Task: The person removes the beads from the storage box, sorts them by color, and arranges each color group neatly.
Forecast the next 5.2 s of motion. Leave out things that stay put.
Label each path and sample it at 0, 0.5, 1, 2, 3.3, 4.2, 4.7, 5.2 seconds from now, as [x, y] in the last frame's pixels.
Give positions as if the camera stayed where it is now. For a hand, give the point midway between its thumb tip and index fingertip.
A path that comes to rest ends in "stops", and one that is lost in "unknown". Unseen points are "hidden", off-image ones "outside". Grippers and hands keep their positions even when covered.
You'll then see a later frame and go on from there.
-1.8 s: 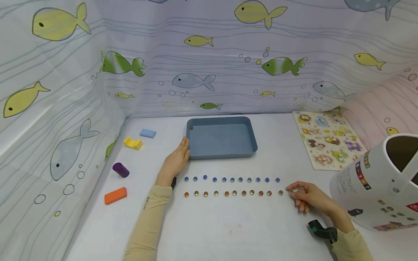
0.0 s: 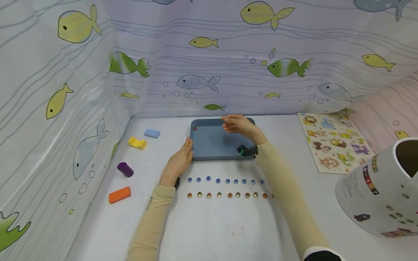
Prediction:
red-orange glass bead: [195, 128] [195, 128] [196, 129] hidden [290, 162] [302, 195] stops
right hand: [219, 120] [199, 124] [193, 128] [198, 127] [287, 162] [301, 195] [299, 180] [250, 145]

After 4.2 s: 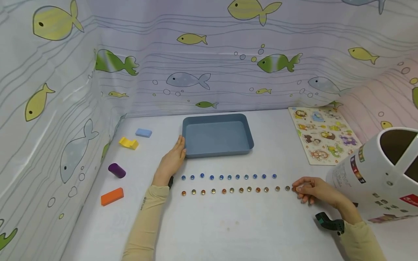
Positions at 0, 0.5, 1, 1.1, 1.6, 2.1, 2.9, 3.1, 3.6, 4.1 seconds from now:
small glass bead: hidden hidden hidden hidden hidden hidden [203, 139] [218, 136] [263, 147] [294, 175]
right hand: [293, 190] [290, 175] [241, 142] [233, 142] [212, 148] [183, 153] [199, 140] [215, 137] [261, 147] [291, 175]

